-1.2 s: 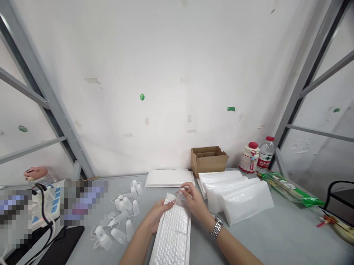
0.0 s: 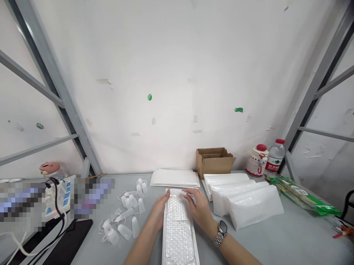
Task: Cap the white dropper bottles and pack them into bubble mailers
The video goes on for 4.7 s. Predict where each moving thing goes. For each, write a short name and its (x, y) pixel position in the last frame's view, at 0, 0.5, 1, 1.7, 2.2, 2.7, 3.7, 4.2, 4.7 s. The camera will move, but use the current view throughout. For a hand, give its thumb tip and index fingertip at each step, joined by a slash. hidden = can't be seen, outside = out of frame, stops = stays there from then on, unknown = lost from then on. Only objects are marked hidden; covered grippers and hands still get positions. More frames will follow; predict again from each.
white bubble mailer: (257, 207) (257, 207) (257, 207) (257, 207) (265, 200) (239, 207) (257, 219) stops
white bubble mailer: (246, 192) (246, 192) (246, 192) (246, 192) (239, 199) (234, 195) (228, 197) (230, 193) (230, 193)
white bubble mailer: (233, 188) (233, 188) (233, 188) (233, 188) (227, 188) (226, 175) (222, 175) (227, 176) (227, 175)
right hand: (187, 195)/(184, 192) (184, 195)/(185, 192) (178, 204)/(190, 212) (236, 212)/(227, 182) (246, 197)/(236, 193) (227, 179)/(221, 170) (237, 204)/(224, 190) (229, 181)/(221, 169) (230, 176)/(221, 168)

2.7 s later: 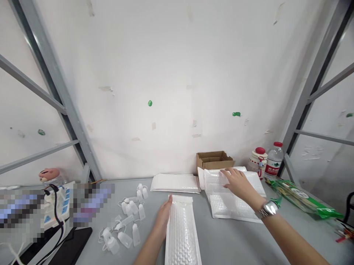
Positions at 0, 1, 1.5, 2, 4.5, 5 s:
right hand: (228, 183)/(221, 173) (238, 208)/(225, 194) (229, 185)/(221, 172) (230, 179)/(221, 171) (222, 219)/(216, 225) (145, 210)/(145, 206)

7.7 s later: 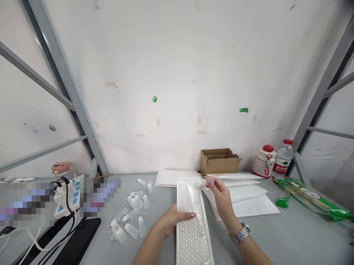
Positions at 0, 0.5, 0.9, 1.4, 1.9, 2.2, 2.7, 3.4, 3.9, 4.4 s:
white bubble mailer: (193, 225) (190, 227) (192, 227) (191, 227) (190, 228) (185, 230) stops
small white dropper bottle: (201, 182) (200, 184) (195, 187) hidden hidden hidden hidden hidden hidden hidden
small white dropper bottle: (149, 187) (149, 187) (149, 187) (149, 187) (149, 187) (149, 187) (149, 187) (149, 187) (149, 188) (163, 175)
left hand: (196, 214)/(196, 206) (198, 231)/(201, 212) (199, 230)/(201, 212) (199, 233)/(200, 209) (198, 230)/(200, 207) (195, 213)/(197, 203) (196, 213)/(197, 204) (199, 222)/(199, 204) (184, 196)/(186, 194) (179, 189)/(185, 193)
right hand: (208, 180)/(205, 178) (201, 183)/(201, 182) (196, 188)/(194, 187) (194, 189)/(194, 193) (192, 191)/(194, 194) (196, 190)/(197, 194) (196, 190)/(198, 195) (192, 192)/(195, 199) (152, 184)/(151, 176) (161, 171)/(158, 172)

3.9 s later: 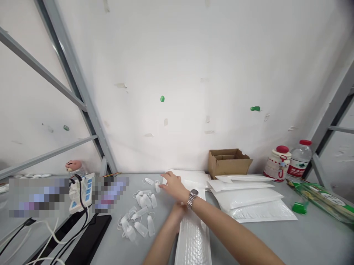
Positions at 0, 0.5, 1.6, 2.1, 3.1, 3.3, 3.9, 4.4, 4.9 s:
white bubble mailer: (194, 230) (194, 232) (195, 227) (193, 230) (203, 223) (204, 226) (196, 228) (193, 229) (192, 228)
small white dropper bottle: (158, 188) (171, 175) (202, 185) hidden hidden hidden hidden hidden hidden
left hand: (193, 197)/(194, 195) (187, 189)/(193, 193) (195, 195)/(200, 199) (194, 195)/(199, 200) (199, 199)/(200, 199) (201, 202)/(202, 203) (197, 197)/(198, 199) (200, 204)/(199, 206) (198, 201)/(197, 203)
right hand: (160, 184)/(159, 175) (169, 171)/(166, 172) (203, 184)/(204, 188) (198, 189)/(196, 195) (203, 183)/(202, 187) (203, 187)/(201, 188) (203, 191)/(197, 186) (198, 194)/(200, 194) (196, 194)/(199, 194)

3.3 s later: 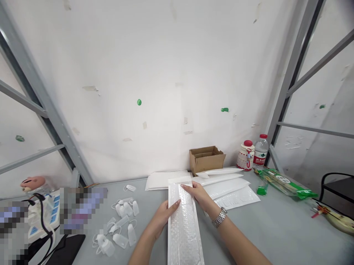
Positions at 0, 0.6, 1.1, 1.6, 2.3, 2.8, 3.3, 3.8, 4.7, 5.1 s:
white bubble mailer: (184, 223) (176, 226) (175, 228) (174, 228) (174, 227) (175, 230) (179, 225) (218, 158) (224, 168) (223, 168)
left hand: (180, 200)/(183, 201) (178, 196)/(180, 198) (180, 202)/(180, 205) (179, 200)/(179, 202) (179, 198)/(179, 202) (169, 194)/(168, 198) (159, 188)/(166, 193) (163, 192)/(165, 189) (164, 194)/(167, 192) (164, 194)/(168, 193)
right hand: (182, 185)/(181, 187) (182, 190)/(178, 185) (179, 193)/(182, 193) (177, 193)/(180, 193) (178, 195)/(187, 198) (175, 199)/(186, 202) (180, 187)/(189, 196) (224, 162)/(218, 157) (204, 182)/(205, 170) (209, 177)/(207, 173)

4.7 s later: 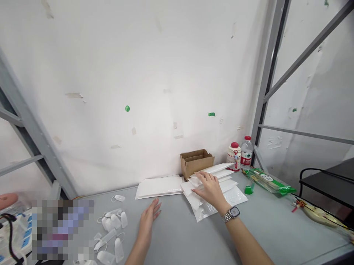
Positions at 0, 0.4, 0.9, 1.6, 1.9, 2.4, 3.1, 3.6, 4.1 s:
white bubble mailer: (213, 177) (213, 177) (210, 180) (209, 180) (208, 182) (203, 182) (203, 182) (206, 183) (208, 183)
left hand: (155, 201)/(158, 199) (155, 201)/(158, 200) (189, 187)/(188, 185) (192, 185)/(184, 179) (187, 184)/(186, 183) (189, 185)/(187, 183) (185, 183)/(179, 179) (184, 179)/(188, 181) (188, 181)/(193, 184)
right hand: (194, 185)/(195, 173) (199, 180)/(197, 177) (205, 178)/(202, 174) (202, 180)/(197, 176) (202, 181)/(197, 176) (203, 180)/(199, 174) (202, 181)/(195, 178) (197, 187)/(190, 180) (194, 191)/(189, 178)

